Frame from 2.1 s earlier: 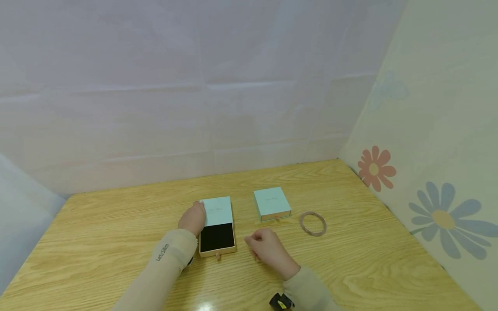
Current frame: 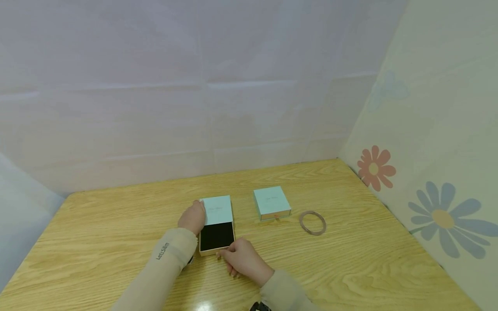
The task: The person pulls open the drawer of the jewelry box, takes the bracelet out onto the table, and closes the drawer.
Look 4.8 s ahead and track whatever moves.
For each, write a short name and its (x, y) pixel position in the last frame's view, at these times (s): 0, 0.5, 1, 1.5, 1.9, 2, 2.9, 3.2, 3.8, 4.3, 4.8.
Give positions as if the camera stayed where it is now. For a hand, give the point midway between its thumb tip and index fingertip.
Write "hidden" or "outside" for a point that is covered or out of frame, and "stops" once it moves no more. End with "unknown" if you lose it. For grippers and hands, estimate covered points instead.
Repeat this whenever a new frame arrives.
right hand: (226, 263) (222, 264) (219, 265) (218, 263) (218, 260) (219, 260) (219, 256) (219, 255) (220, 251) stops

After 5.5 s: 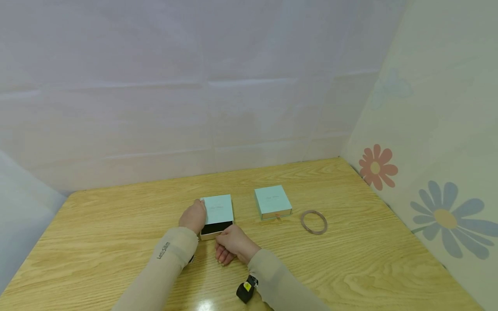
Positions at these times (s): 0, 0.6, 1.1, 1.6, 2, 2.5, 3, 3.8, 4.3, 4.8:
right hand: (220, 248) (220, 246) (219, 244) (219, 243) (218, 243) (218, 241) (217, 240) (218, 237) stops

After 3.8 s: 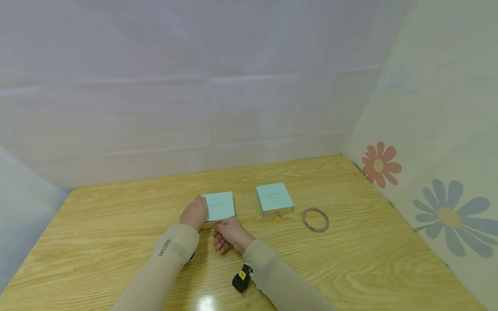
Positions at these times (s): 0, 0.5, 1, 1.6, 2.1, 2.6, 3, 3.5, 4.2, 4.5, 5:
mint jewelry box with drawer: (219, 210) (219, 208) (219, 208) (220, 209) (229, 212) stops
left hand: (205, 201) (205, 201) (205, 200) (202, 200) (209, 191) (226, 189) (235, 192) (246, 194) (257, 198) (261, 201) (264, 203)
right hand: (218, 234) (217, 233) (217, 232) (232, 228) (254, 221) (268, 218) (273, 219) (276, 219) (279, 219) stops

